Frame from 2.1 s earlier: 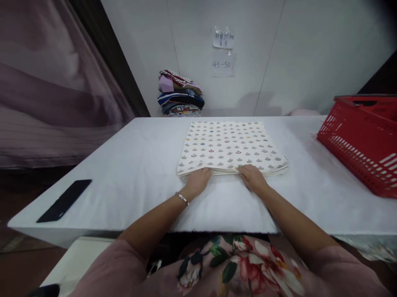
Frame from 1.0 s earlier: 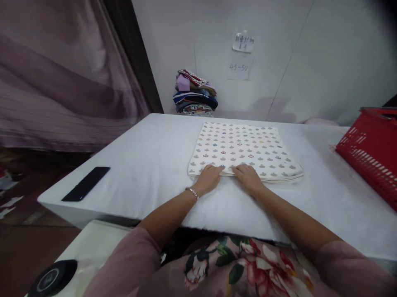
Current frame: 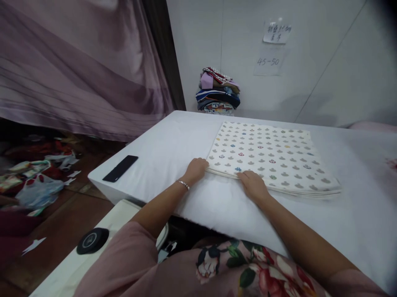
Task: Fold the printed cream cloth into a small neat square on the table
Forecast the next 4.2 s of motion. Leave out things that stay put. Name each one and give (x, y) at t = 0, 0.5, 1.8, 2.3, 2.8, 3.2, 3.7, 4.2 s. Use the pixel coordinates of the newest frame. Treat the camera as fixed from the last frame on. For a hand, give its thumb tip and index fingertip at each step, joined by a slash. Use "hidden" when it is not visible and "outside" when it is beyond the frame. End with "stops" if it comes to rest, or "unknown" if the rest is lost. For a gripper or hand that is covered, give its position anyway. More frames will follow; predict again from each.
left hand: (201, 168)/(207, 169) (219, 174)/(222, 173) (236, 177)/(236, 179) (235, 179)/(238, 181) (226, 180)/(229, 179) (203, 175)/(209, 174) (207, 168)/(211, 167) (237, 166)/(240, 160)

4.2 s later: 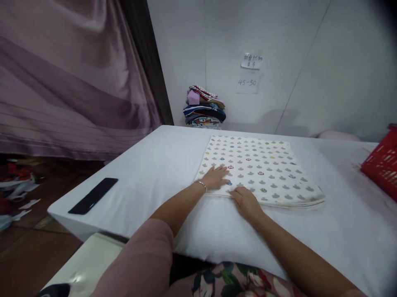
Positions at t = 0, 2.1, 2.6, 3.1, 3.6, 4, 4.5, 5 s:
cream mushroom-print cloth: (254, 168) (251, 170) (252, 165) (242, 160) (243, 161) stops
left hand: (229, 182)/(231, 174) (220, 151)/(217, 145) (228, 163)/(227, 162) (226, 194)/(231, 189) (226, 193)/(230, 189) (227, 193)/(230, 190) (228, 193)/(232, 190) (234, 197)/(235, 189)
right hand: (235, 195)/(229, 194) (227, 196)/(227, 198) (232, 194)/(228, 196) (234, 194)/(232, 192) (302, 208)/(294, 196) (325, 198)/(325, 203) (316, 193)/(315, 199) (319, 196)/(316, 201)

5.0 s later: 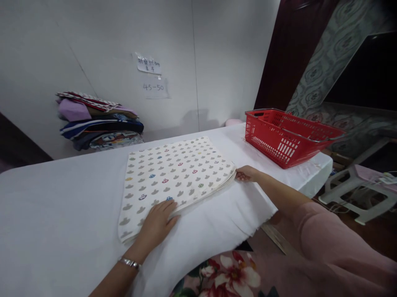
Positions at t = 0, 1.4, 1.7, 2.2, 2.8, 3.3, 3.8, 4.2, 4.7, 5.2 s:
cream mushroom-print cloth: (174, 175) (175, 175) (176, 174) (177, 174) (176, 174) (176, 174) (179, 173) (183, 172) (183, 175) (180, 178)
left hand: (178, 214)/(178, 204) (232, 174)/(232, 171) (231, 174)/(232, 171) (235, 173)/(234, 178) (233, 174)/(234, 177) (235, 178)/(235, 177) (224, 175)/(224, 174) (163, 187)/(159, 180) (124, 195)/(119, 196) (128, 171)/(128, 179)
right hand: (235, 171)/(235, 175) (234, 170)/(236, 174) (235, 172)/(237, 174) (235, 171)/(238, 173) (235, 175)/(237, 173) (236, 174)/(238, 173) (236, 174)/(237, 175) (237, 174)/(238, 176) (236, 174)/(236, 175) (223, 158)/(224, 161)

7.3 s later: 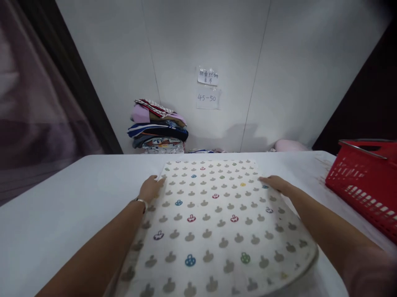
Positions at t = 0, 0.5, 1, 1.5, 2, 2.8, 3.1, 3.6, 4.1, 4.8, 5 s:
cream mushroom-print cloth: (213, 213) (217, 218) (221, 219) (226, 227) (226, 227) (226, 225) stops
left hand: (164, 178)/(157, 177) (145, 254)/(141, 235) (138, 279)/(129, 250) outside outside/(220, 294) outside outside/(217, 295) outside/(231, 292) (256, 296)/(254, 289) outside/(254, 292) (254, 292)/(250, 286)
right hand: (259, 178)/(264, 181) (303, 239)/(302, 241) (317, 252)/(316, 240) outside/(273, 291) (287, 292)/(276, 283) outside/(273, 290) outside/(274, 288) (288, 289)/(274, 280) (290, 287)/(278, 282) outside/(279, 289) outside/(279, 286)

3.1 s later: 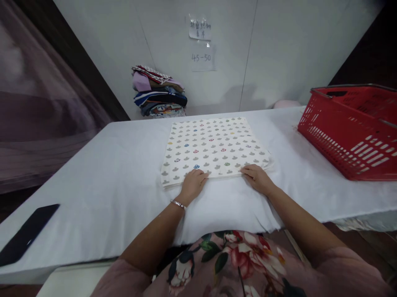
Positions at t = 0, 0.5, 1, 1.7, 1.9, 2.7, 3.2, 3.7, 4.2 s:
left hand: (206, 178)/(209, 177) (214, 178)/(215, 175) (227, 175)/(228, 174) (228, 177)/(228, 175) (227, 174)/(226, 174) (226, 170)/(224, 172) (225, 173)/(226, 171) (221, 171)/(225, 171) (221, 175)/(225, 172)

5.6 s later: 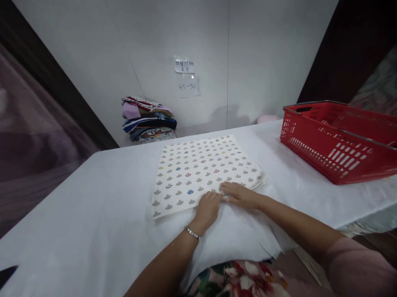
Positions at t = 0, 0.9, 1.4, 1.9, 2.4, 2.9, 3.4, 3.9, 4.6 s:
left hand: (214, 204)/(223, 199) (211, 208)/(221, 205) (218, 202)/(219, 205) (221, 201)/(219, 209) unknown
right hand: (227, 201)/(220, 191) (227, 163)/(229, 156) (220, 153)/(223, 149) (205, 150)/(207, 146) (202, 153)/(204, 149) (229, 193)/(223, 184) (233, 194)/(229, 185) (232, 194)/(226, 187) (229, 191)/(225, 185)

